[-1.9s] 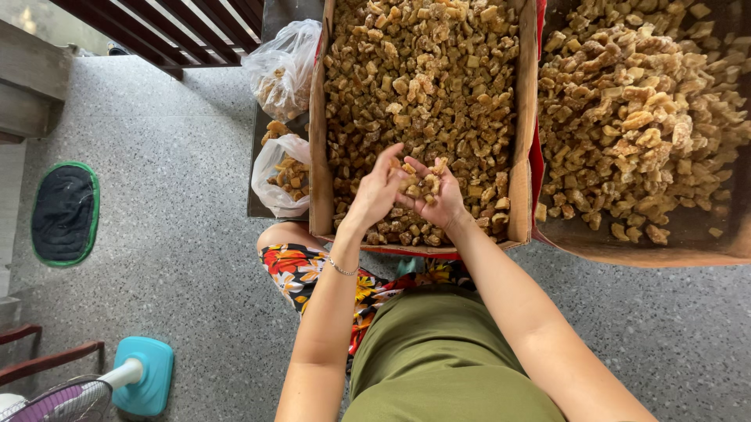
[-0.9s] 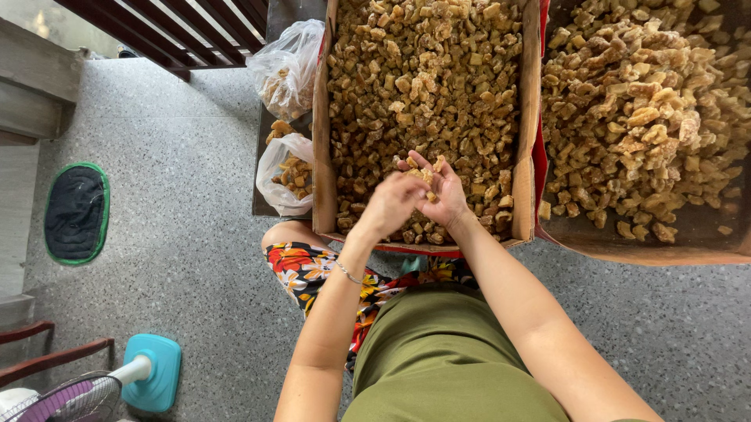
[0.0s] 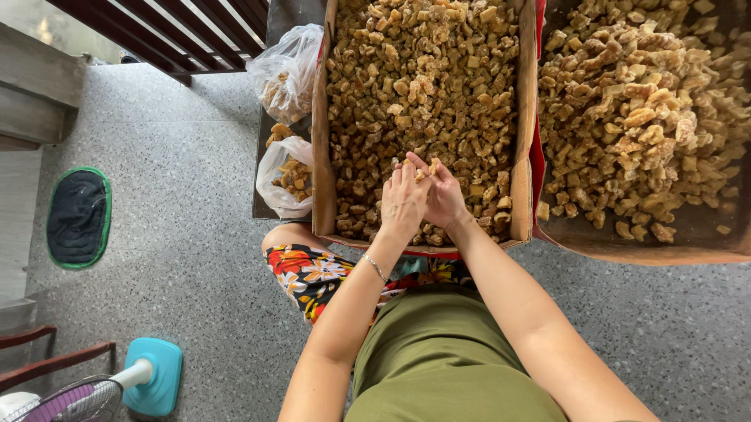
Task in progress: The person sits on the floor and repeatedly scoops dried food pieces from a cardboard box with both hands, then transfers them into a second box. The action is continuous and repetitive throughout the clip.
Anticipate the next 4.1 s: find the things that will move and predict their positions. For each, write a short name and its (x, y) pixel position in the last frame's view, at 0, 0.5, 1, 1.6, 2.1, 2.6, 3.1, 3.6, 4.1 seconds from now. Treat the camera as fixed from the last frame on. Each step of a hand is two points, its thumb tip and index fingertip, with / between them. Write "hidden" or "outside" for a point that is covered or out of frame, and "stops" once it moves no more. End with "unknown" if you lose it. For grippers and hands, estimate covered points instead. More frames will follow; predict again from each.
handful of dried food pieces: (425, 175) (420, 181) (421, 184) (416, 196) (418, 193) (428, 184) (468, 160) hidden hidden
left hand: (419, 192)/(424, 178) (388, 176)/(388, 159) (404, 167)/(410, 162) (401, 171)/(402, 166) (405, 172)/(404, 170) (389, 171)/(388, 160) (402, 212)/(380, 179) (407, 226)/(393, 188) (402, 221)/(398, 198)
right hand: (438, 161)/(405, 154) (443, 159)/(413, 153) (447, 157)/(416, 166) (415, 173)/(408, 174) (423, 168)/(416, 172) (437, 162)/(424, 162) (480, 132)/(465, 141) (682, 113)/(707, 91) (450, 157)/(446, 151)

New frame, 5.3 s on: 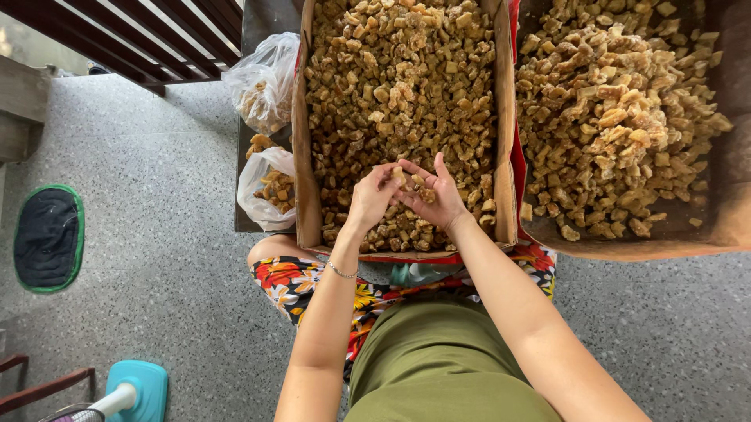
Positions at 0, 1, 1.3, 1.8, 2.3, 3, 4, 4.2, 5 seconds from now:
handful of dried food pieces: (417, 186) (436, 175) (433, 175) (424, 176) (428, 180) (425, 179) (419, 178) (419, 179) (523, 140)
left hand: (398, 178)/(399, 165) (380, 210)/(372, 191) (365, 216)/(353, 196) (393, 225)/(388, 202) (411, 186)/(420, 167) (402, 172)/(415, 139) (399, 182)/(398, 165) (404, 182)/(404, 161) (374, 212)/(373, 194)
right hand: (442, 153)/(400, 162) (451, 153)/(436, 153) (453, 151)/(431, 147) (455, 151)/(422, 148) (452, 148)/(414, 149) (456, 150)/(414, 151) (438, 153)/(417, 151) (446, 152)/(412, 153) (565, 114)/(531, 113)

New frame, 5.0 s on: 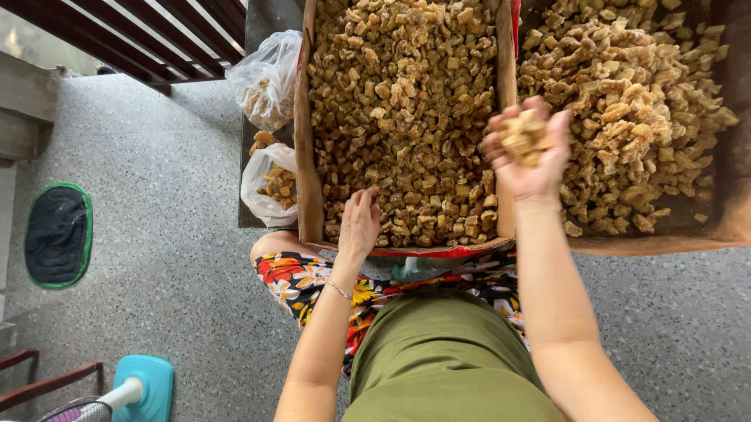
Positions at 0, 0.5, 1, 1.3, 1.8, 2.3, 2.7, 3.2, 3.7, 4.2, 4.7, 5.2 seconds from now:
left hand: (375, 208)/(374, 190) (412, 204)/(400, 168) (398, 197)/(385, 167) (403, 208)/(383, 183) (366, 215)/(361, 200) (396, 158)/(395, 146) (413, 209)/(386, 175) (378, 202)/(372, 198) (407, 158)/(412, 148) (407, 145)/(408, 127) (378, 217)/(354, 199) (395, 239)/(383, 210)
right hand: (566, 109)/(531, 109) (566, 108)/(561, 109) (478, 140)/(474, 137) (468, 141)/(466, 140) (455, 148)/(450, 148) (446, 144)/(413, 146) (443, 146)/(420, 143) (455, 144)/(423, 142) (447, 145)/(414, 146) (435, 151)/(411, 150) (448, 146)/(425, 147) (449, 149)/(431, 142)

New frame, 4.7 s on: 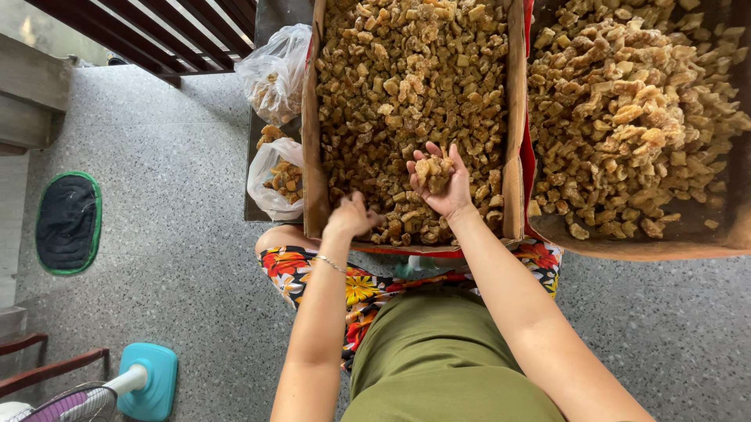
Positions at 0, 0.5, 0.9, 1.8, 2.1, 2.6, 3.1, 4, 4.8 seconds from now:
handful of dried food pieces: (433, 172) (433, 171) (430, 173) (421, 178) (421, 179) (430, 179) (422, 179) (425, 183) (418, 181)
left hand: (382, 215)/(359, 197) (399, 238)/(388, 208) (386, 205)/(380, 169) (391, 156)/(399, 160) (382, 151)/(399, 159) (422, 174)/(427, 164) (374, 155)/(382, 145) (388, 153)/(402, 148) (387, 156)/(396, 158)
right hand: (454, 146)/(431, 146) (454, 148)/(437, 141) (453, 147)/(428, 140) (441, 149)/(412, 148) (444, 148)/(414, 148) (445, 148)/(415, 146) (445, 148)/(416, 144) (435, 150)/(410, 154) (435, 151)/(406, 150)

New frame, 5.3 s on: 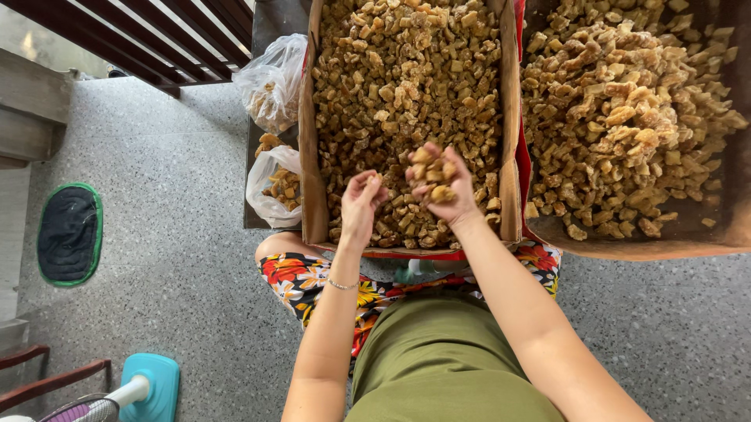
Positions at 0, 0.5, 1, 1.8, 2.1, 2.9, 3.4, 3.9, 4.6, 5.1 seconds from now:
handful of dried food pieces: hidden hidden hidden (433, 188) (425, 187) (412, 187) (414, 186) (414, 184) (409, 186) (407, 188)
left hand: (375, 179)/(376, 175) (383, 193)/(395, 190) (397, 200)/(398, 191) (355, 202)/(340, 193) (376, 234)/(345, 209) (417, 205)/(414, 184) (406, 161)/(410, 162) (397, 166)/(407, 156) (383, 167)/(396, 167) (380, 164)/(398, 171)
right hand: (450, 145)/(428, 146) (580, 70)/(609, 54) (405, 204)/(400, 192) (440, 166)/(434, 166) (434, 166)/(429, 165) (439, 162)/(424, 161) (438, 162)/(409, 165) (438, 159)/(406, 161) (431, 160)/(406, 164) (431, 159)/(405, 163)

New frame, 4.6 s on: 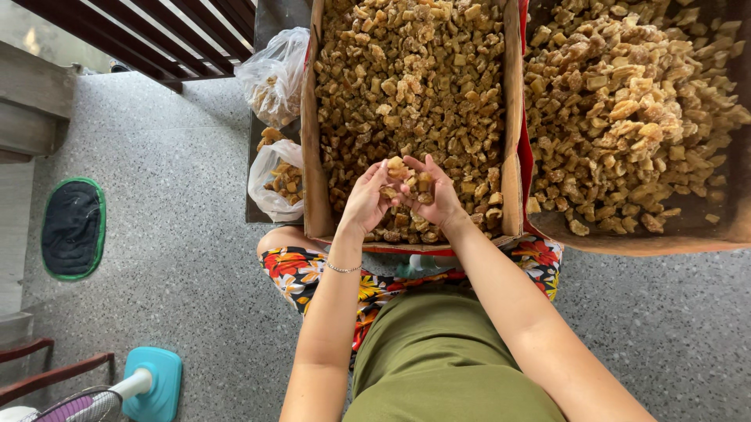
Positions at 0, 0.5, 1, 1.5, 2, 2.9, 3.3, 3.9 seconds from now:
left hand: (383, 163)/(396, 163) (380, 160)/(398, 167) (400, 165)/(415, 163) (397, 185)/(402, 157) (384, 165)/(401, 167) (388, 167)/(396, 168) (395, 177)/(389, 166) (378, 166)/(389, 164)

